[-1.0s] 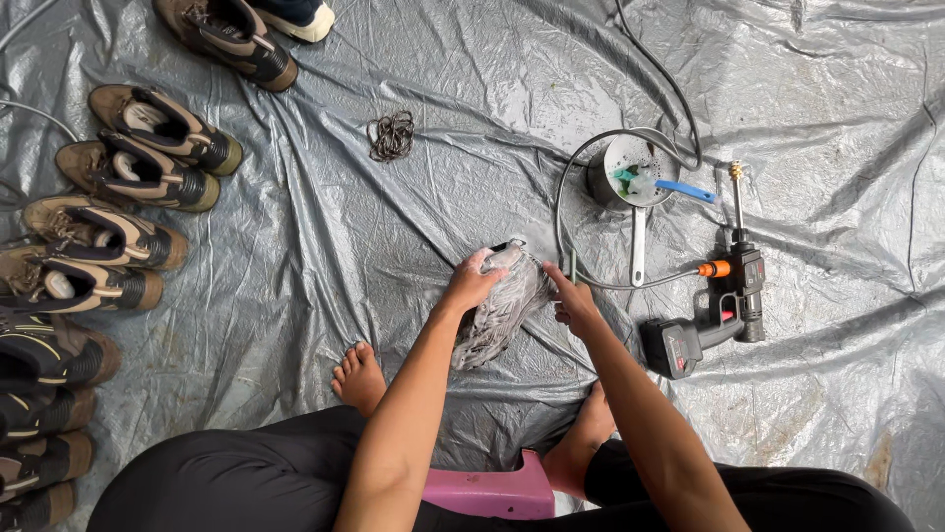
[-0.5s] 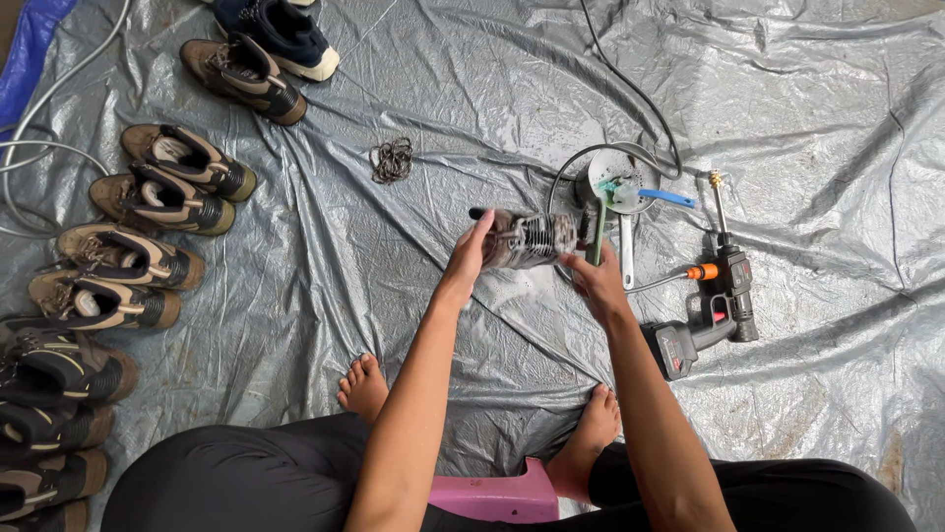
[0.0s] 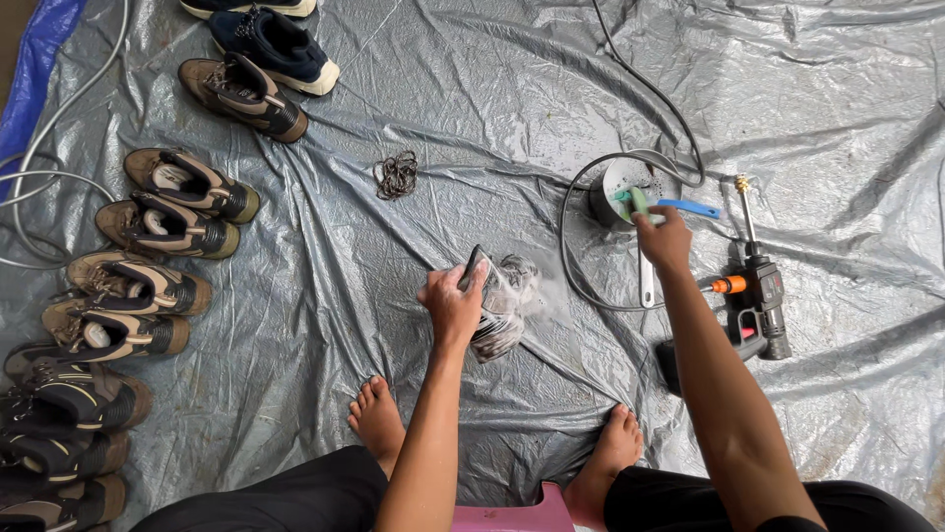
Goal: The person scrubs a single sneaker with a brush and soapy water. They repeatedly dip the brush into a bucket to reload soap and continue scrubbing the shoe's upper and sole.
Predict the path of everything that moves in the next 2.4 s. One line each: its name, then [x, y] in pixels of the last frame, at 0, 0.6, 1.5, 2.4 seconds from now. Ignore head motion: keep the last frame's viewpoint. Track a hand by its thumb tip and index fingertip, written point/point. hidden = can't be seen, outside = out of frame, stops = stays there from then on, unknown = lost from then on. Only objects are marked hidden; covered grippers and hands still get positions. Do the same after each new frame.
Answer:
soapy gray sneaker: [499, 306] [497, 304] [508, 318] [523, 297]
green scrub brush: [639, 205] [631, 203] [553, 288] [490, 336]
left hand: [481, 271]/[469, 279] [479, 280]/[452, 298] [460, 313]/[474, 308] [471, 306]/[488, 301]
right hand: [631, 214]/[645, 210] [627, 215]/[636, 214] [549, 308]/[552, 284] [497, 357]/[495, 327]

